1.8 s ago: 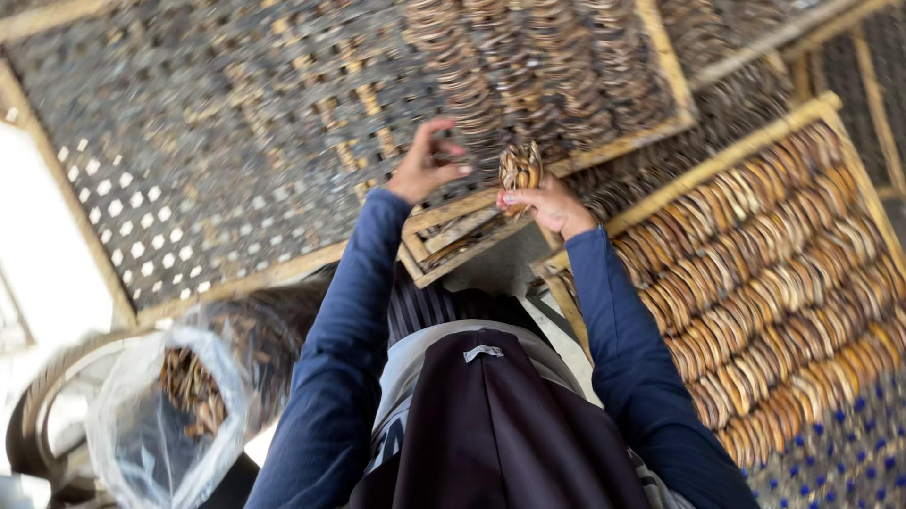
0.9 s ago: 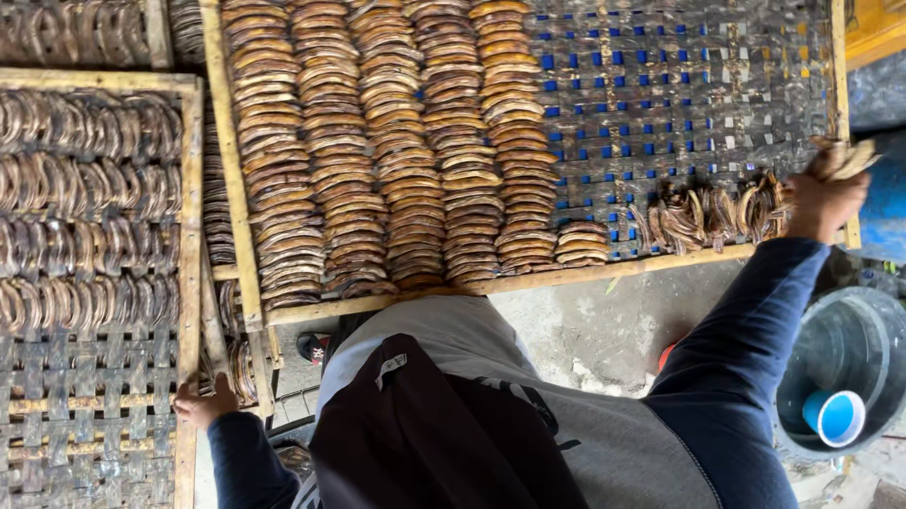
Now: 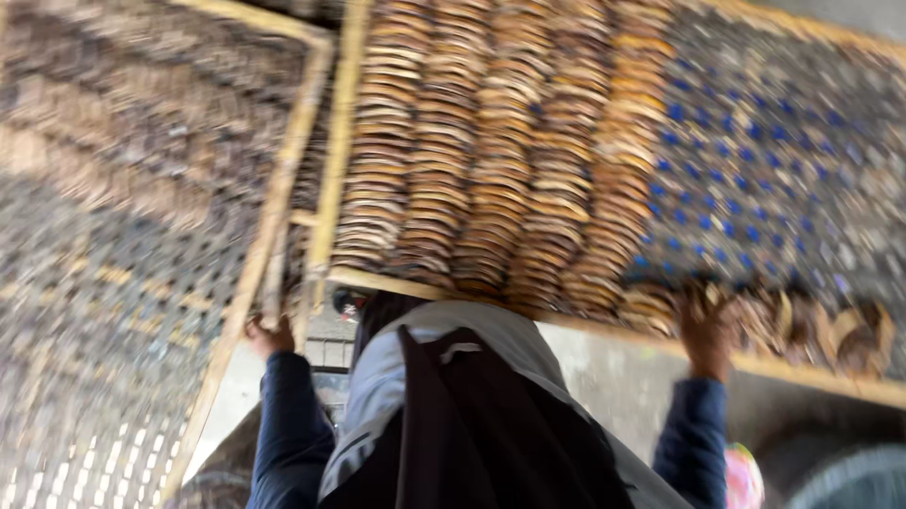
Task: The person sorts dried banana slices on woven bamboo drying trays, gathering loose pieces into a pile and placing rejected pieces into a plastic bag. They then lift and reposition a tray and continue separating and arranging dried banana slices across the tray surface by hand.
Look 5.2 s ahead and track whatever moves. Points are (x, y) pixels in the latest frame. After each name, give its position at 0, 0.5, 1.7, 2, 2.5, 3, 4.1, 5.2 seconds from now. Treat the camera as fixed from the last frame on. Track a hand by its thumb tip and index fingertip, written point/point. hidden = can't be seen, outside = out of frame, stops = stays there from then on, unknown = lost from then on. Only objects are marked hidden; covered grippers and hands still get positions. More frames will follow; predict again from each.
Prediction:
handful of brown dried banana slices: (172, 189) (172, 189) (172, 189) (172, 189) (172, 189) (172, 189) (172, 189) (201, 185)
left hand: (288, 299)/(252, 295) (223, 357)/(234, 390) (249, 341)/(241, 346) (154, 216)/(118, 216) (94, 159)/(35, 143) (126, 163)/(103, 148) (88, 143)/(74, 141) (193, 277)/(144, 295)
right hand: (679, 288)/(734, 276) (685, 183)/(717, 158) (217, 158)/(206, 139) (98, 149)/(67, 134) (47, 155)/outside (73, 148)/(42, 145) (63, 152)/(44, 140) (138, 172)/(113, 155)

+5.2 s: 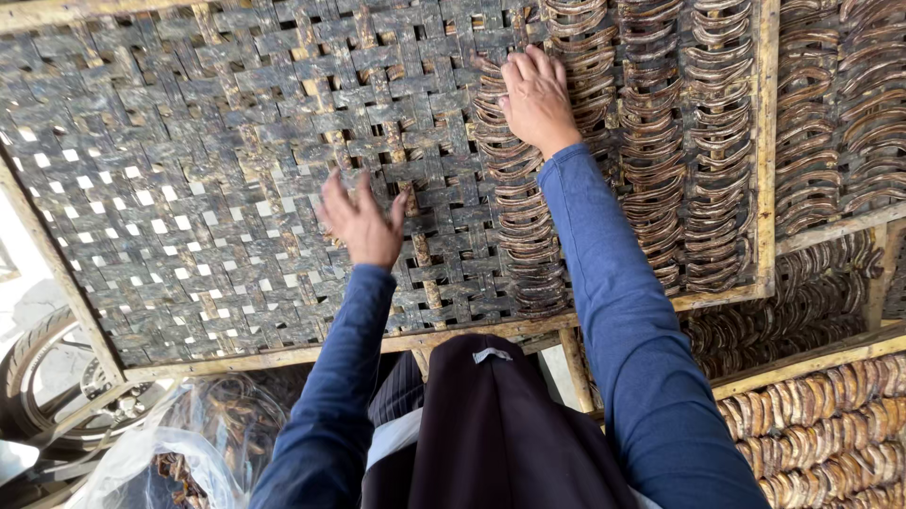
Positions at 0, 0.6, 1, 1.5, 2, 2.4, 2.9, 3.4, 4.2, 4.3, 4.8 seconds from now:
handful of brown dried banana slices: (510, 156) (513, 165) (513, 170) (516, 192) (517, 212) (521, 229) (522, 248) (523, 251) (478, 215) (450, 221) (267, 330)
left hand: (406, 195)/(362, 166) (498, 119)/(497, 83) (497, 122)/(505, 96) (512, 170)/(516, 135) (519, 219)/(514, 165) (522, 241)/(519, 184) (515, 228)/(523, 207) (518, 228)/(525, 212) (496, 205)/(502, 203) (469, 210)/(475, 206) (296, 323)/(292, 311)
right hand: (495, 93)/(500, 53) (497, 96)/(489, 77) (514, 118)/(497, 90) (519, 158)/(509, 134) (529, 193)/(515, 173) (523, 235)/(522, 189) (534, 232)/(529, 215) (531, 233)/(530, 225) (483, 238)/(494, 210) (456, 259)/(466, 217) (516, 190)/(515, 168)

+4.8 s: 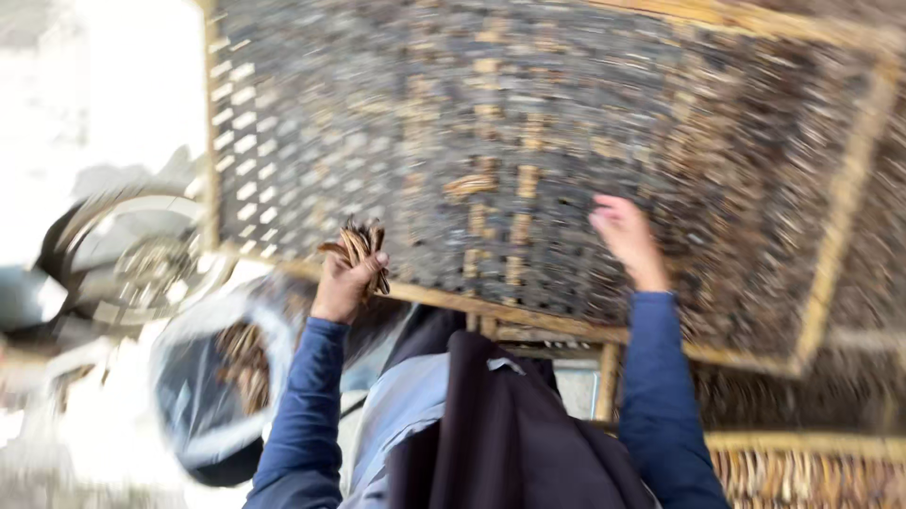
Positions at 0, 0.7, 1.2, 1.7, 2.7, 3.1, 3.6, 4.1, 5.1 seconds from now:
handful of brown dried banana slices: (360, 252) (262, 324) (287, 318) hidden hidden hidden hidden hidden hidden
handful of curved brown banana slices: (709, 168) (709, 168) (709, 168) (709, 168) (709, 168) (709, 168) (709, 168) (737, 82) (708, 143)
left hand: (381, 257)/(378, 247) (278, 323)/(248, 320) (322, 285)/(308, 277) (317, 293)/(300, 284) (306, 283)/(305, 280) (209, 325)/(205, 328) (515, 202)/(518, 181) (643, 119)/(664, 87) (645, 171)/(667, 147)
right hand: (593, 219)/(597, 200) (573, 207)/(573, 187) (573, 235)/(575, 215) (428, 277)/(428, 259) (311, 309)/(317, 299) (516, 257)/(516, 246) (652, 207)/(661, 199) (686, 109)/(706, 63) (667, 169)/(678, 134)

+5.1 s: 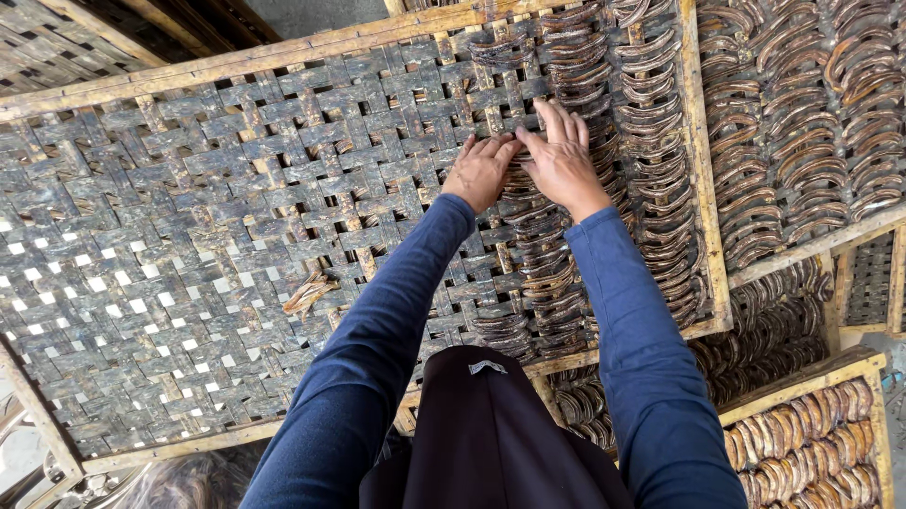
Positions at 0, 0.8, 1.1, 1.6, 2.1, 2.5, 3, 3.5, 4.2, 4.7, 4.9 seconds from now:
handful of curved brown banana slices: (521, 163) (533, 154) (536, 171) (516, 210) (454, 296) (412, 334) (382, 345) (384, 370) (243, 455) (171, 490) (165, 491)
single dried banana slice: hidden hidden hidden hidden (418, 286) (379, 319) (357, 335) (342, 328) (322, 319) stops
left hand: (509, 168)/(519, 137) (509, 162)/(507, 134) (464, 208)/(463, 201) (473, 226)/(480, 214) (429, 263)/(419, 264) (387, 294)/(377, 280) (353, 297)/(348, 284) (321, 244)/(326, 225) (277, 403)/(269, 378) (211, 464)/(172, 461) (203, 473)/(175, 461)
right hand: (526, 163)/(517, 127) (525, 169)/(532, 148) (532, 176)/(525, 152) (497, 211)/(487, 200) (447, 286)/(441, 274) (413, 311)/(412, 299) (390, 319)/(386, 307) (420, 326)/(393, 308) (356, 373)/(336, 353) (378, 362)/(370, 340) (387, 363)/(378, 339)

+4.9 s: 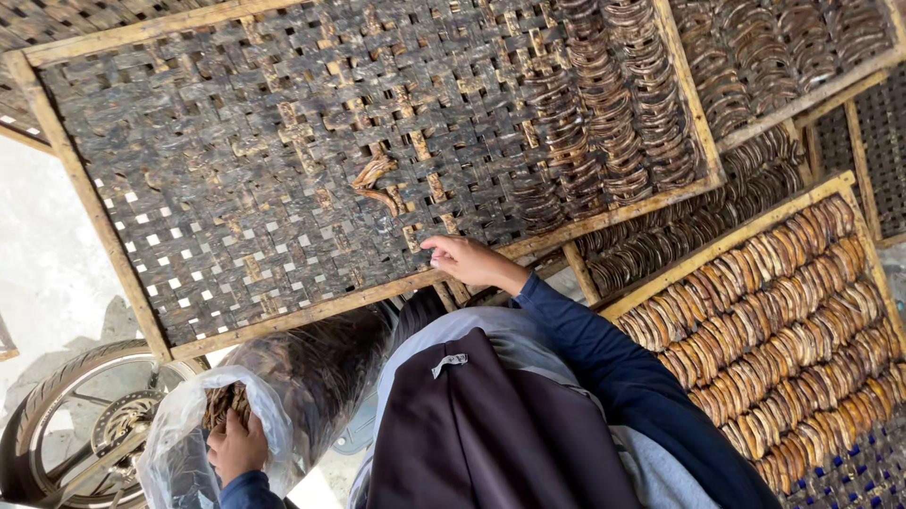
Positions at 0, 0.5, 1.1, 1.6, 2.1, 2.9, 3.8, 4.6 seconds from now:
single dried banana slice: (382, 199) (382, 199) (382, 199) (382, 199) (382, 199) (382, 199) (394, 185) hidden
small bunch of dark banana slices: (538, 202) (538, 202) (541, 210) (548, 219) (547, 223) (529, 231) (472, 184) (383, 185)
left hand: (257, 409)/(229, 404) (177, 423)/(160, 423) (304, 335)/(292, 324) (325, 318)/(316, 308) (407, 259)/(402, 246) (533, 257)/(519, 232) (407, 202)/(400, 188) (375, 210)/(387, 199)
right hand: (433, 263)/(423, 245) (577, 190)/(574, 177) (520, 250)/(523, 203) (538, 238)/(521, 212) (545, 241)/(539, 230) (539, 241)/(532, 230) (470, 207)/(468, 191) (380, 209)/(363, 179)

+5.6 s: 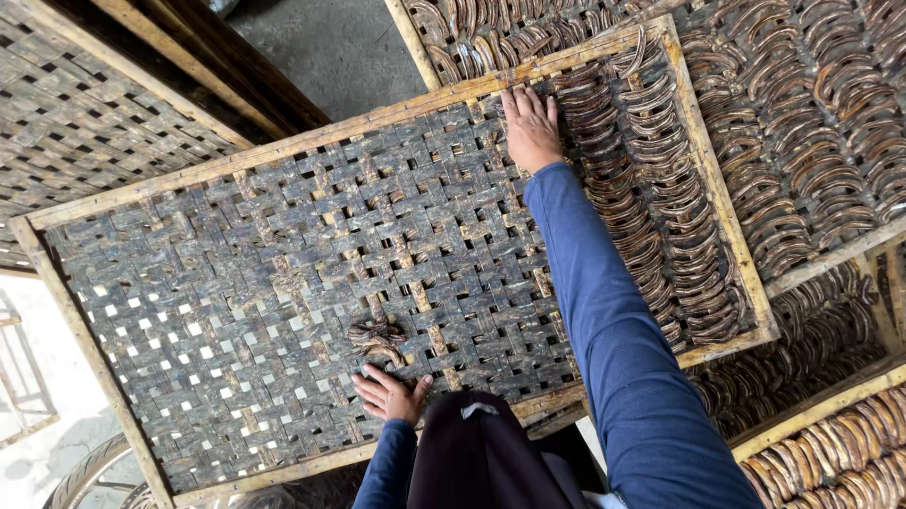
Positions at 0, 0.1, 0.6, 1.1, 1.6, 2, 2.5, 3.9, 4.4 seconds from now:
handful of dark dried banana slices: (578, 106) (580, 107) (581, 102) (575, 102) (578, 134) (586, 162) (597, 169) (623, 162) (511, 264)
left hand: (432, 370)/(359, 362) (431, 373)/(359, 366) (427, 381)/(355, 374) (415, 391)/(344, 381) (408, 389)/(336, 380) (412, 384)/(339, 375) (419, 377)/(346, 365) (430, 368)/(356, 359) (440, 356)/(365, 348)
right hand: (512, 114)/(503, 71) (511, 115)/(506, 84) (552, 124)/(551, 117) (556, 119)/(565, 72) (560, 155)/(566, 122) (564, 178)/(579, 150) (579, 189)/(587, 160) (609, 174)/(615, 160) (498, 259)/(501, 243)

